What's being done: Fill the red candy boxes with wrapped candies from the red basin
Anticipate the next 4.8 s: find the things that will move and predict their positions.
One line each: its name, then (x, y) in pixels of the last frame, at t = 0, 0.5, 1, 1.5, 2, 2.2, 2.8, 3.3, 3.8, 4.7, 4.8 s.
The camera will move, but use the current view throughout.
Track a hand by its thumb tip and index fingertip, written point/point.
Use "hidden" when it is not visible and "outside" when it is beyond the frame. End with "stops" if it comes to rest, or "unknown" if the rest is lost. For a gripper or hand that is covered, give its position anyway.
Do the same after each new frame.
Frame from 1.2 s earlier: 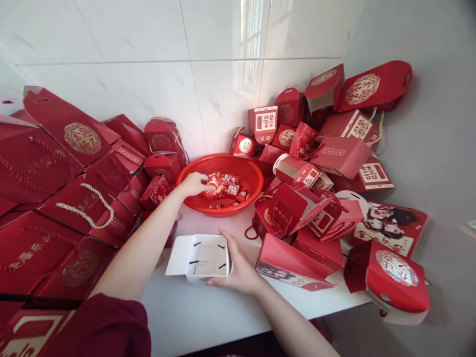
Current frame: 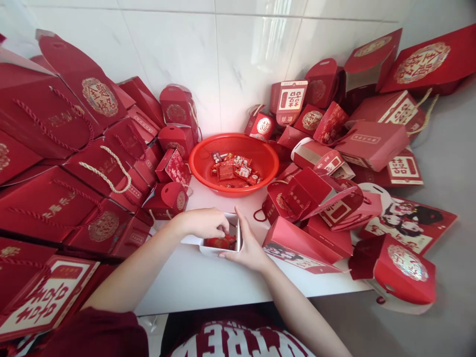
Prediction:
red snack packet with gold lettering: hidden hidden hidden hidden hidden hidden hidden (226, 166) (226, 166) (221, 234) (220, 235)
left hand: (221, 235)/(229, 241) (224, 168)/(225, 170) (226, 194)/(231, 188) (233, 188)/(232, 186) (239, 178)/(230, 180) (241, 178)/(230, 178) (244, 159)/(241, 160) (236, 156)/(234, 159) (234, 158)/(231, 161) (220, 225)/(224, 208) (218, 217)/(223, 203)

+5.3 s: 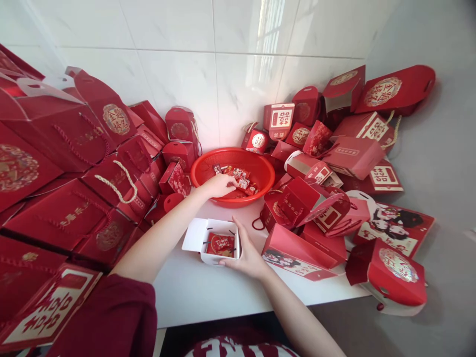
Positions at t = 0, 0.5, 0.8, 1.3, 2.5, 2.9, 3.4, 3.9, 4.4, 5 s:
small red and white wrapped candy: hidden hidden hidden hidden (238, 180) (218, 215) (215, 223) stops
left hand: (236, 193)/(240, 190) (239, 198)/(246, 196) (244, 196)/(251, 194) (251, 186)/(252, 184) (242, 177)/(245, 185) (218, 207)/(226, 207) (215, 230)/(216, 216) (217, 233)/(219, 221) (216, 232)/(217, 222) (212, 230)/(216, 222)

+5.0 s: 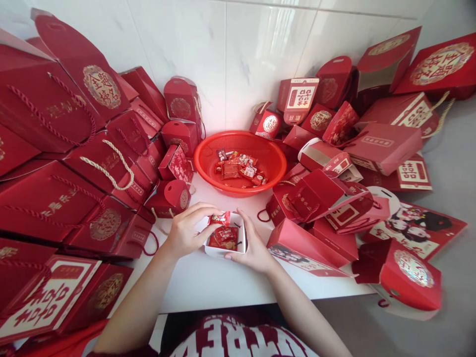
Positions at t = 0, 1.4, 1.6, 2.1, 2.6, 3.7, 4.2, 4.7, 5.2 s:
small red gift box with white interior and flaps: (225, 239) (219, 242) (218, 241) (217, 243) (215, 238) (218, 243) (221, 239) (200, 239) (153, 198)
red snack packet with gold lettering: (225, 237) (219, 242) (217, 238) (215, 236) (213, 236) hidden hidden hidden hidden
left hand: (215, 223)/(221, 215) (202, 238)/(191, 213) (197, 248)/(182, 217) (198, 244)/(191, 218) (170, 233)/(198, 223) (205, 237)/(214, 231) (219, 253)/(216, 228) (221, 249)/(200, 224) (170, 205)/(155, 176)
right hand: (224, 259)/(238, 210) (230, 257)/(254, 215) (229, 263)/(261, 221) (231, 272)/(257, 226) (222, 276)/(228, 235) (231, 246)/(235, 225) (231, 243)/(236, 219) (230, 263)/(220, 244) (226, 257)/(223, 246)

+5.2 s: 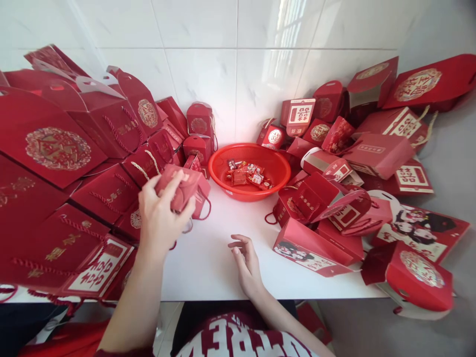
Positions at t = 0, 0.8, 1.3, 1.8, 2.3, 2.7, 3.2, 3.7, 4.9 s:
small red gift box with white interior and flaps: (181, 192) (175, 183) stops
red candy box with wedding couple picture: (312, 247) (312, 247) (312, 247) (312, 247) (266, 242) (255, 236) (234, 127) (225, 123) (260, 232)
left hand: (193, 198)/(184, 175) (192, 175)/(188, 165) (198, 178)/(190, 164) (232, 206)/(240, 196) (249, 243)/(256, 212) (248, 243)/(252, 222) (227, 141)/(217, 129) (222, 132)/(208, 119) (241, 214)/(235, 216)
right hand: (237, 248)/(234, 239) (233, 249)/(231, 240) (244, 257)/(238, 249) (338, 257)/(346, 244) (293, 256)/(288, 239) (279, 233)/(273, 216) (280, 218)/(279, 210) (265, 225)/(259, 218) (281, 232)/(278, 205)

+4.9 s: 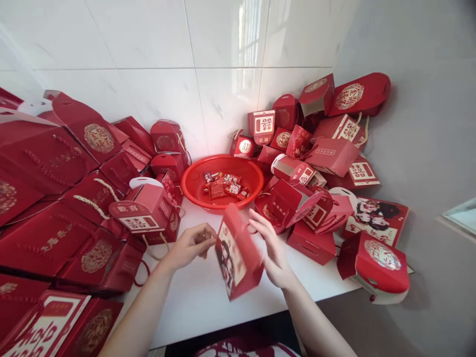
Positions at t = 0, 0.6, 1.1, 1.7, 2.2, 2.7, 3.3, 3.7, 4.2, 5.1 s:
red candy box with wedding couple picture: (238, 252) (214, 282) (217, 250) (213, 251) (216, 245) (218, 240) (217, 246) (212, 247) stops
left hand: (215, 237)/(210, 239) (206, 251)/(211, 224) (211, 225)/(216, 220) (206, 230)/(212, 239) (205, 230)/(212, 230) (199, 235)/(201, 248) (196, 235)/(210, 234) (193, 233)/(196, 251) (193, 233)/(201, 248) (193, 231)/(198, 250)
right hand: (253, 252)/(248, 223) (217, 290)/(223, 239) (223, 261)/(224, 239) (214, 243)/(209, 232) (224, 233)/(218, 230) (235, 242)/(238, 240) (241, 211)/(233, 223) (230, 178)/(231, 181) (225, 190)/(229, 187) (214, 200)/(215, 197)

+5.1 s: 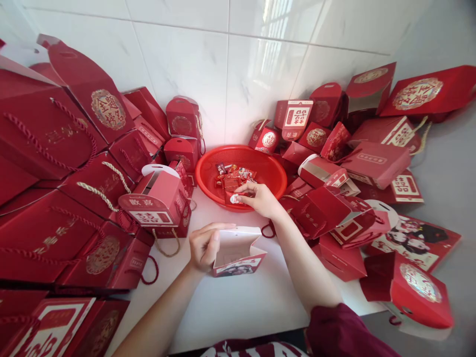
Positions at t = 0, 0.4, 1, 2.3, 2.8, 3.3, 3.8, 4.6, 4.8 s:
red candy box with wedding couple picture: (237, 253) (237, 249) (238, 250) (236, 254) (236, 257) (237, 257) (238, 257) (238, 255) (229, 245)
gold snack packet with red stripe: hidden hidden hidden hidden hidden (245, 174) (253, 195) (247, 196) (240, 192)
left hand: (217, 234)/(220, 255) (217, 235)/(219, 254) (218, 234)/(218, 253) (219, 236)/(221, 256) (220, 236)/(222, 256) (221, 236)/(221, 258) (221, 236)/(225, 256) (220, 233)/(221, 255) (207, 226)/(213, 245)
right hand: (236, 197)/(235, 194) (243, 193)/(240, 191) (257, 157)/(254, 160) (245, 173)/(247, 171) unknown

